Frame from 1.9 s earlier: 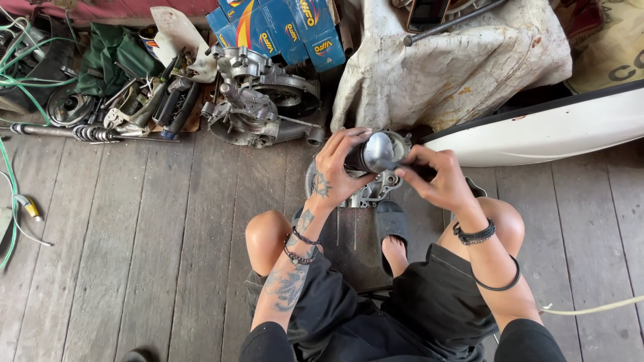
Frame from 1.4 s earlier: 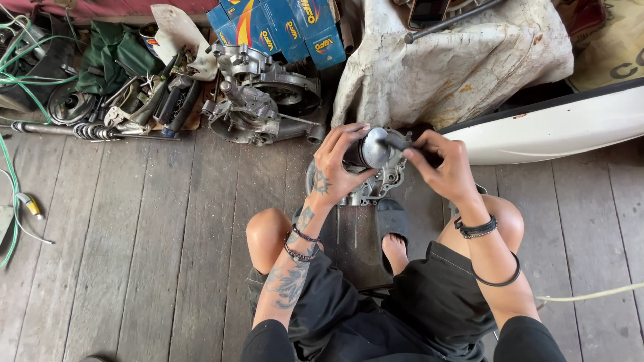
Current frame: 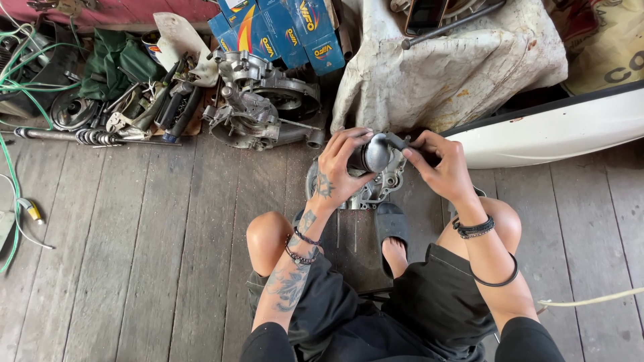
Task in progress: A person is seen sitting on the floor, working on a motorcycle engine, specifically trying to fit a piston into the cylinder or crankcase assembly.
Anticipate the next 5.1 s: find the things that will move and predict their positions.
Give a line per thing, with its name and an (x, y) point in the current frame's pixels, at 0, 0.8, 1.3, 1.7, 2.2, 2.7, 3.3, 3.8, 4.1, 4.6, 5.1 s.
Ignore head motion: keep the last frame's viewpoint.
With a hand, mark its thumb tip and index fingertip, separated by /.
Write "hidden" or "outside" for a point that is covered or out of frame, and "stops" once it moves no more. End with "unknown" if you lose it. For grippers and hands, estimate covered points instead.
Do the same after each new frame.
folded dark sandpaper strip: (401, 145) (397, 163) (399, 155) (397, 144) (391, 164) (397, 153) (397, 152) (398, 160) (392, 167) (398, 146) (399, 155)
left hand: (379, 165)/(373, 137) (375, 165)/(373, 139) (374, 165)/(373, 138) (374, 170)/(377, 138) (374, 167)/(376, 139) (377, 163)/(368, 135) (377, 162)/(357, 132) (378, 164)/(358, 133) (372, 165)/(366, 135) (376, 165)/(376, 139) (379, 169)/(376, 143)
right hand: (408, 151)/(412, 153) (396, 166)/(402, 167) (400, 157)/(406, 160) (405, 150)/(411, 154) (395, 167)/(400, 168) (401, 157)/(407, 159) (404, 156)/(409, 159) (403, 163)/(409, 164) (397, 168)/(402, 168) (404, 151)/(410, 151) (405, 159)/(410, 158)

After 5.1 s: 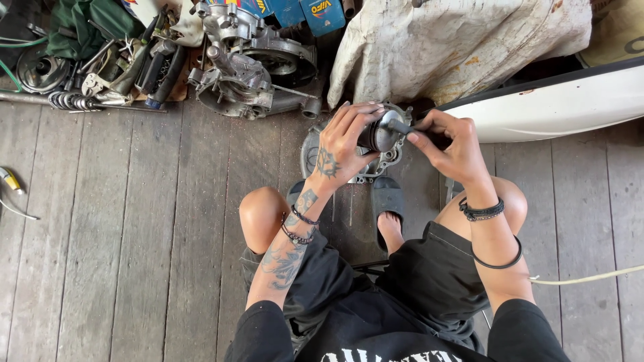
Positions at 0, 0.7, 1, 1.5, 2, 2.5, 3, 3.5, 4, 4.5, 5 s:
silver metal piston: (380, 132) (370, 126) (371, 124) (374, 126) (377, 128) (376, 129) (376, 129) (379, 133) (378, 130) (370, 124) (373, 136)
folded dark sandpaper strip: (406, 129) (409, 122) (404, 132) (409, 124) (402, 138) (407, 122) (400, 139) (406, 120) (405, 134) (400, 142) (412, 141)
left hand: (383, 144)/(383, 115) (387, 145)/(367, 109) (386, 139)/(367, 107) (383, 142)/(375, 108) (382, 143)/(380, 110) (382, 142)/(378, 108) (380, 145)/(380, 104) (381, 150)/(381, 101) (381, 145)/(376, 98) (380, 143)/(364, 93) (385, 161)/(369, 89)
right hand: (411, 133)/(417, 133) (417, 127)/(422, 130) (409, 136)/(416, 139) (413, 126)/(417, 130) (404, 141)/(411, 143) (412, 128)/(416, 130) (403, 142)/(409, 143) (413, 128)/(417, 129) (406, 136)/(412, 137) (402, 143)/(409, 144) (421, 142)/(427, 142)

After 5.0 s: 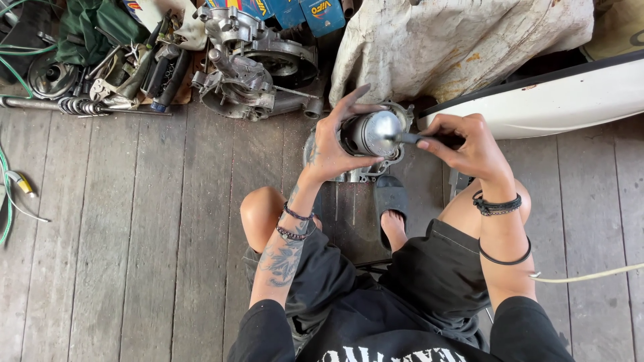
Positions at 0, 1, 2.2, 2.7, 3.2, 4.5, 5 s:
silver metal piston: (372, 135) (380, 150) (381, 152) (376, 141) (378, 143) stops
folded dark sandpaper strip: (413, 139) (411, 131) (414, 133) (410, 157) (421, 133) (407, 156) (407, 138)
left hand: (386, 159)/(367, 88) (387, 173)/(376, 94) (391, 177)/(385, 106) (386, 169)/(374, 97) (389, 168)/(375, 102) (386, 166)/(383, 109) (386, 166)/(389, 113)
right hand: (422, 140)/(428, 140) (418, 134)/(425, 135) (421, 138)/(426, 138) (418, 158)/(424, 157) (430, 138)/(435, 138) (412, 160)/(418, 158) (412, 142)/(419, 142)

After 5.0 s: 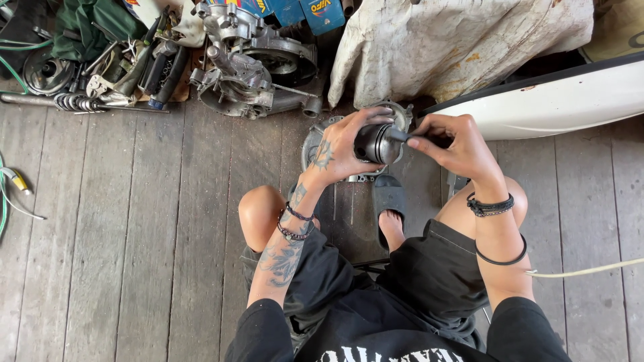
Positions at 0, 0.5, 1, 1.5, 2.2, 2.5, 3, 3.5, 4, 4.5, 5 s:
silver metal piston: (378, 144) (372, 138) (360, 122) (356, 128) (362, 101) (384, 101) (375, 96) (382, 105) (375, 100) (367, 112) (369, 113)
folded dark sandpaper strip: (406, 137) (412, 122) (406, 131) (399, 136) (398, 129) (402, 125) (399, 128) (383, 145) (406, 125) (413, 125) (403, 132)
left hand: (385, 166)/(387, 112) (381, 161)/(371, 92) (383, 139)/(369, 91) (354, 115)/(365, 98) (327, 90)/(359, 94) (347, 103)/(379, 102) (352, 99)/(360, 93) (377, 98)/(369, 91) (349, 100)/(362, 90) (334, 119)/(357, 99) (341, 123)/(362, 104)
right hand: (410, 141)/(418, 141) (420, 127)/(428, 129) (412, 135)/(417, 134) (406, 139)/(409, 140) (400, 132)/(402, 129) (399, 126)/(407, 119) (399, 130)/(408, 123) (386, 150)/(398, 143) (403, 132)/(407, 135) (416, 129)/(411, 145) (407, 134)/(398, 155)

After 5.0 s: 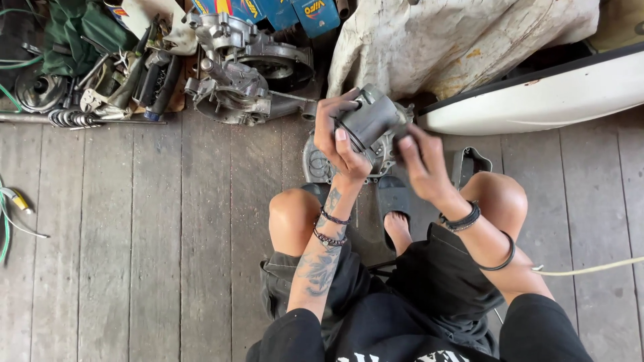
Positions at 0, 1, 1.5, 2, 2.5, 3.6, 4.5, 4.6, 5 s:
folded dark sandpaper strip: (401, 134) (399, 133) (388, 153) (391, 144) (386, 145) (388, 146) (374, 146) (389, 135) (392, 130)
left hand: (338, 130)/(358, 108) (361, 148)/(348, 115) (371, 148)/(354, 117) (367, 138)/(351, 106) (358, 126)/(344, 99) (361, 124)/(346, 94) (335, 122)/(322, 90) (334, 118)/(334, 91) (331, 111)/(354, 100)
right hand: (406, 136)/(397, 158) (404, 137)/(398, 159) (389, 154)/(391, 178) (395, 144)/(387, 171) (389, 148)/(381, 171) (388, 146)/(380, 169) (378, 151)/(375, 170) (392, 138)/(385, 160) (396, 136)/(389, 157)

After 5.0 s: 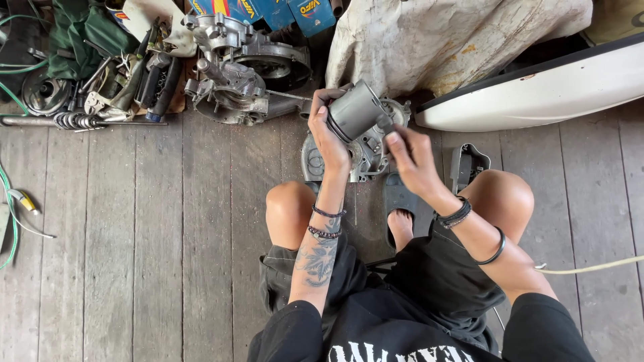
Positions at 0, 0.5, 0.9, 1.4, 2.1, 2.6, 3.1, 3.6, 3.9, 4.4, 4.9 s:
silver metal piston: (355, 112) (360, 114) (362, 111) (357, 109) (363, 110) (351, 109) (361, 111) (386, 117) (405, 110) (403, 132) (397, 137)
folded dark sandpaper strip: (387, 127) (373, 142) (385, 130) (374, 140) (364, 156) (365, 159) (414, 135) (428, 108) (444, 104) (447, 135) (447, 139)
left hand: (326, 108)/(349, 97) (332, 107)/(350, 101) (358, 102)/(352, 99) (334, 93)/(343, 96) (355, 98)/(348, 93) (342, 97)/(336, 94) (345, 100)/(347, 98) (384, 112)/(375, 106) (395, 118)/(395, 109) (384, 122)/(396, 131) (380, 127)/(387, 129)
right hand: (391, 133)/(385, 154) (372, 147)/(376, 161) (386, 136)/(387, 150) (375, 141)/(380, 149) (372, 158)/(372, 127) (366, 170)/(366, 126) (389, 138)/(399, 148) (383, 133)/(401, 113) (395, 134)/(421, 95) (410, 152)/(421, 108) (409, 156)/(416, 113)

